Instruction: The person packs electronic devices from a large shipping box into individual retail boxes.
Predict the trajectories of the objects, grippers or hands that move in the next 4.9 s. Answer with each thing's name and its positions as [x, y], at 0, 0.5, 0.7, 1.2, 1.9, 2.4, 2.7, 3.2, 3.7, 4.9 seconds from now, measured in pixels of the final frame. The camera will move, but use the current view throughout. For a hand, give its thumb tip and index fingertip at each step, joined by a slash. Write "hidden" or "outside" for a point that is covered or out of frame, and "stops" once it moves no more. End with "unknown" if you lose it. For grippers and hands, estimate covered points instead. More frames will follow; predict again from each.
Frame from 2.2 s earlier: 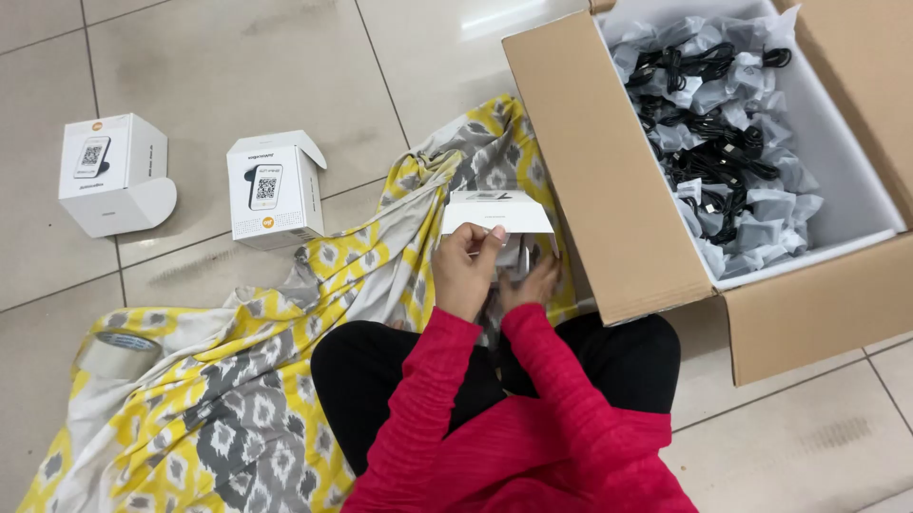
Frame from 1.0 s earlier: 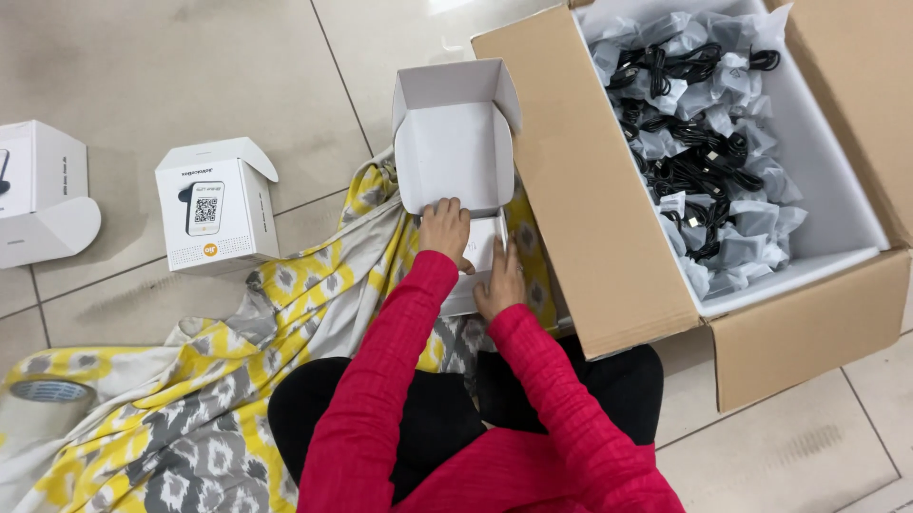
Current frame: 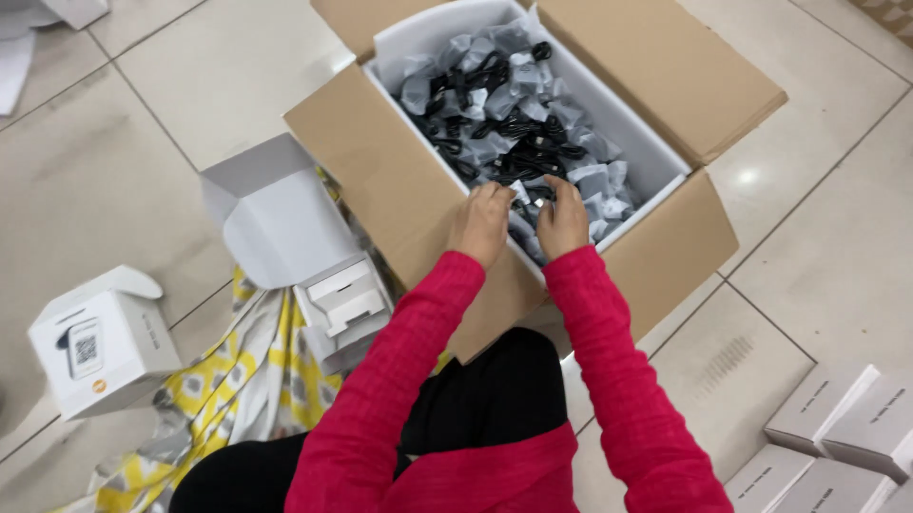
coiled black cable: hidden [539, 151] [541, 139] [349, 275] [362, 295] [369, 306] hidden hidden hidden hidden
plastic-wrapped power adapter: hidden [591, 151] [593, 156] [425, 255] [338, 314] [346, 288] [351, 312] [356, 310] [352, 317] [333, 287]
left hand: [503, 204]/[510, 196] [555, 171]/[559, 161] [550, 141]/[538, 139] [351, 284]/[340, 273] [330, 324]/[298, 296] [359, 292]/[346, 282] [364, 326]/[348, 310] [366, 313]/[368, 308] [358, 321]/[356, 315] [320, 319]/[303, 324]
right hand: [549, 203]/[550, 178] [581, 175]/[593, 138] [576, 167]/[591, 149] [433, 264]/[439, 241] [368, 315]/[368, 299] [369, 281]/[372, 272] [363, 312]/[349, 290] [366, 314]/[353, 285] [372, 324]/[351, 287] [379, 292]/[386, 283]

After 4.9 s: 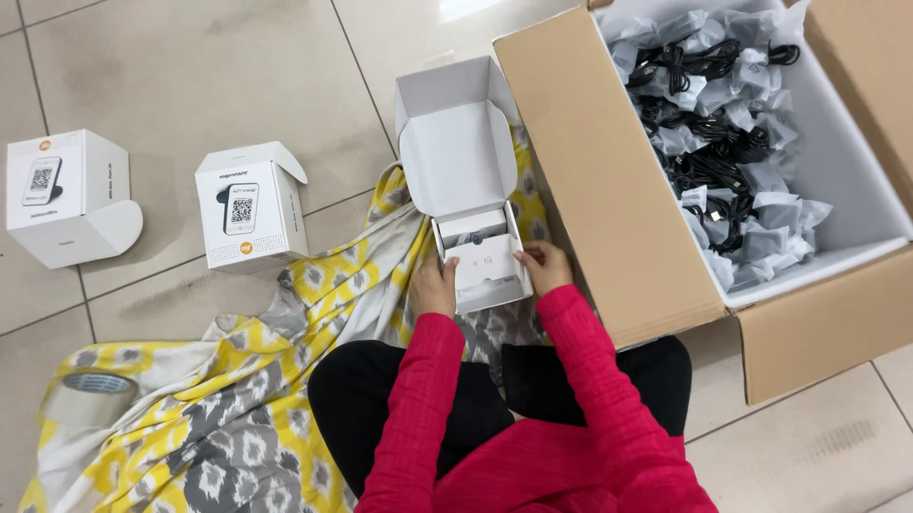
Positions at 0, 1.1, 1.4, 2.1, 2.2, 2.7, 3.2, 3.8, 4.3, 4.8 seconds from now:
white retail box with QR device picture: [478, 245] [502, 249] [491, 252] [495, 273] [493, 274] [474, 264] [482, 260] [476, 206] [478, 205] outside
left hand: [457, 261]/[439, 261] [460, 252]/[445, 226] [448, 253]/[443, 237] [462, 279]/[449, 259] [456, 279]/[442, 259] [449, 249]/[428, 234] [475, 279]/[435, 284] [463, 176]/[433, 204] [432, 196]/[430, 190] outside
right hand: [516, 254]/[521, 247] [550, 240]/[541, 227] [524, 255]/[522, 248] [514, 276]/[507, 264] [514, 284]/[505, 273] [493, 251]/[517, 217] [503, 266]/[513, 287] [496, 190]/[533, 197] [506, 191]/[522, 180] outside

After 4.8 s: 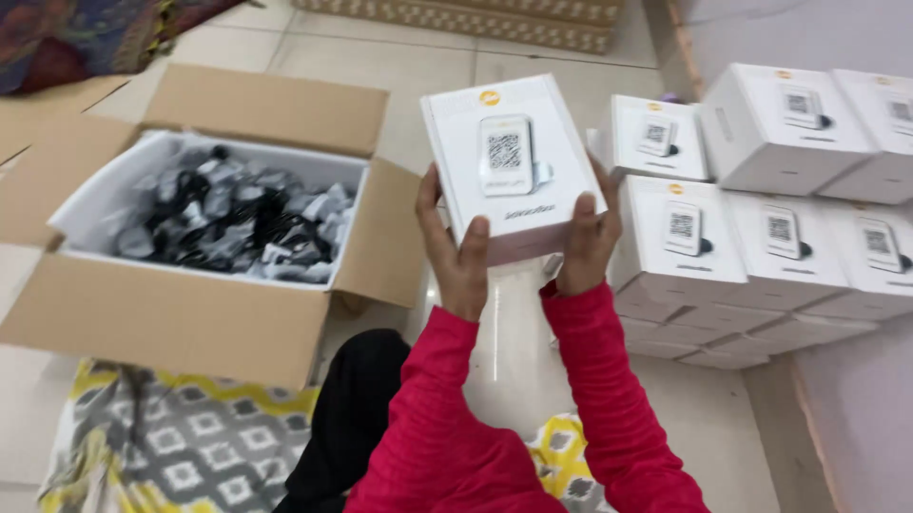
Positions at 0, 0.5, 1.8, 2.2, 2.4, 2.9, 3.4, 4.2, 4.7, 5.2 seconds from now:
white retail box with QR device picture: [514, 171] [671, 127] hidden hidden hidden hidden hidden hidden hidden hidden
white retail box with QR device picture: hidden hidden outside [183, 443] [203, 443] [175, 440] [190, 426] [177, 423] [176, 436] [175, 449]
left hand: [484, 218]/[431, 169] [623, 176]/[592, 150] outside [194, 488]/[178, 508] [200, 477]/[195, 500] [169, 506]/[178, 492] [120, 487]/[128, 468] [252, 433]/[196, 404] [229, 440]/[177, 411] [236, 460]/[227, 453]
right hand: [585, 192]/[587, 157] [624, 174]/[681, 131] [68, 479]/[83, 468] [229, 392]/[242, 353] [260, 406]/[268, 405] [261, 441]/[241, 400] [267, 405]/[276, 375] [248, 436]/[228, 379] [254, 445]/[238, 382] [252, 455]/[228, 418]

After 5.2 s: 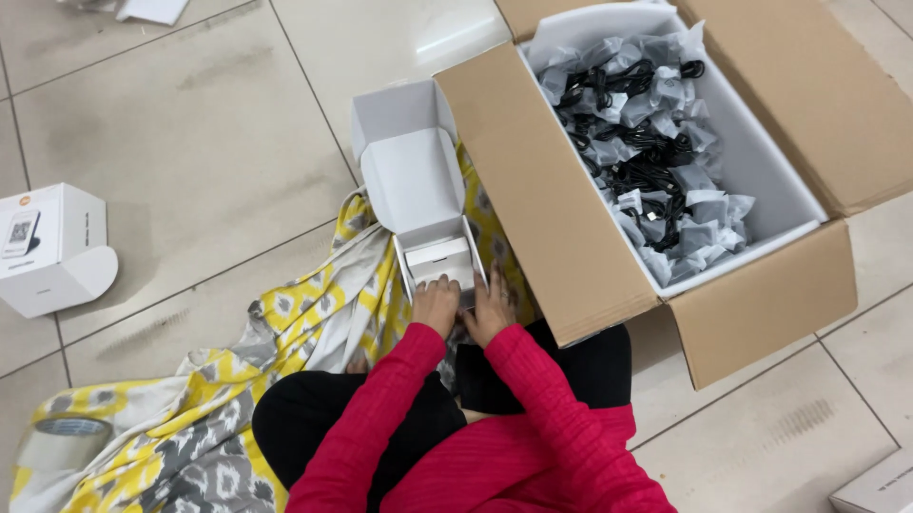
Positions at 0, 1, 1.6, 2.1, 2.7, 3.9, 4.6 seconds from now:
coiled black cable: hidden [641, 180] [645, 183] [497, 183] hidden hidden hidden
plastic-wrapped power adapter: hidden [720, 165] [745, 173] [649, 203] [447, 252] [421, 267] [427, 247]
left hand: [452, 299]/[452, 289] [649, 198]/[653, 192] [656, 198]/[660, 194] [497, 181]/[488, 183] [460, 282]/[437, 241] [435, 286]/[433, 268] [441, 280]/[428, 254]
right hand: [464, 309]/[477, 270] [667, 196]/[703, 183] [725, 195]/[748, 183] [637, 214]/[664, 189] [469, 249]/[465, 236] [463, 248]/[452, 258] [461, 264]/[446, 244]

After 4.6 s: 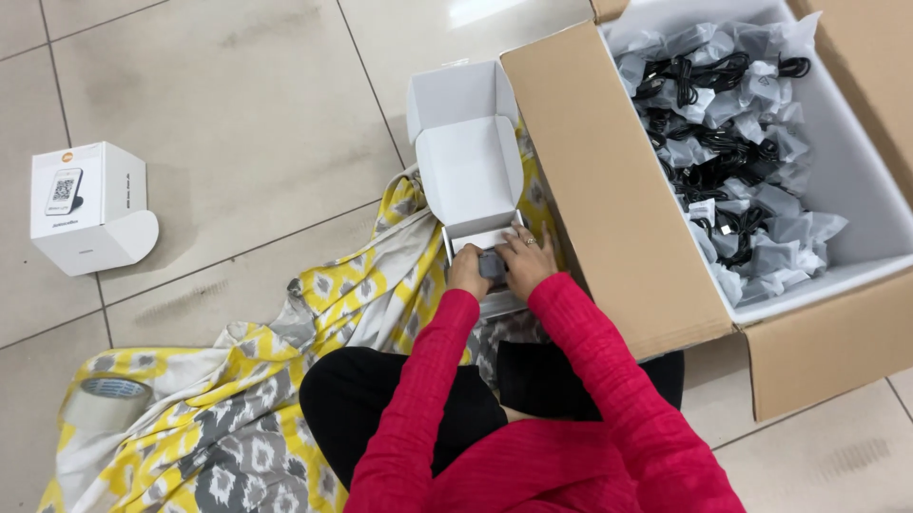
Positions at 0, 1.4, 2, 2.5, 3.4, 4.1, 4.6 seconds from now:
white retail box with QR device picture: [484, 249] [495, 243] [492, 235] stops
plastic-wrapped power adapter: [491, 265] [495, 237] [495, 237] hidden hidden hidden hidden
left hand: [490, 281]/[479, 253] [489, 312]/[459, 254] [479, 251]/[455, 244] [480, 231]/[451, 213] [491, 288]/[458, 219] [479, 279]/[460, 212] [470, 241]/[463, 206]
right hand: [515, 268]/[500, 246] [510, 289]/[548, 247] [514, 238]/[541, 240] [518, 227]/[539, 238] [524, 216]/[533, 195] [509, 272]/[523, 208] [518, 250]/[518, 209]

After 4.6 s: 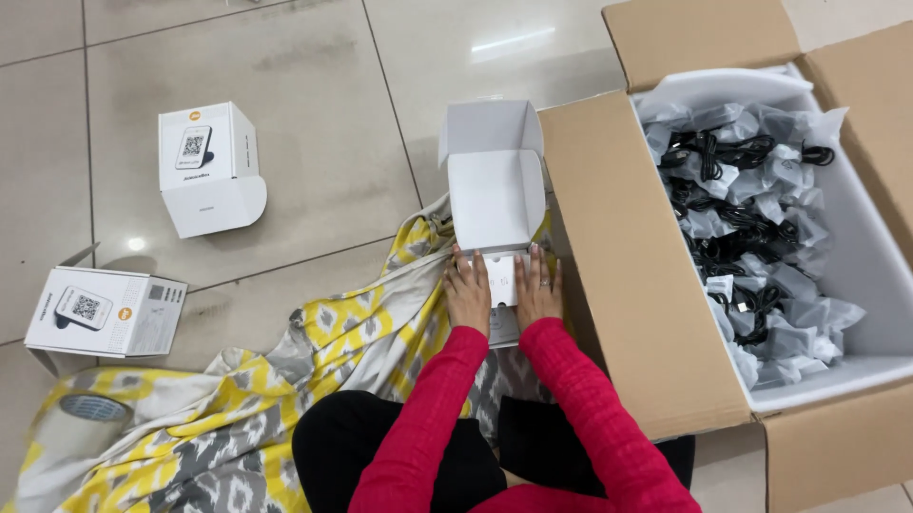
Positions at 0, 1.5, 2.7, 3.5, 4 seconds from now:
left hand: [470, 284]/[465, 249] [462, 294]/[447, 256] [453, 300]/[446, 287] [450, 301]/[448, 287] [457, 297]/[448, 285]
right hand: [518, 294]/[519, 254] [529, 284]/[510, 248] [526, 288]/[525, 273] [521, 300]/[515, 289] [513, 301]/[513, 292]

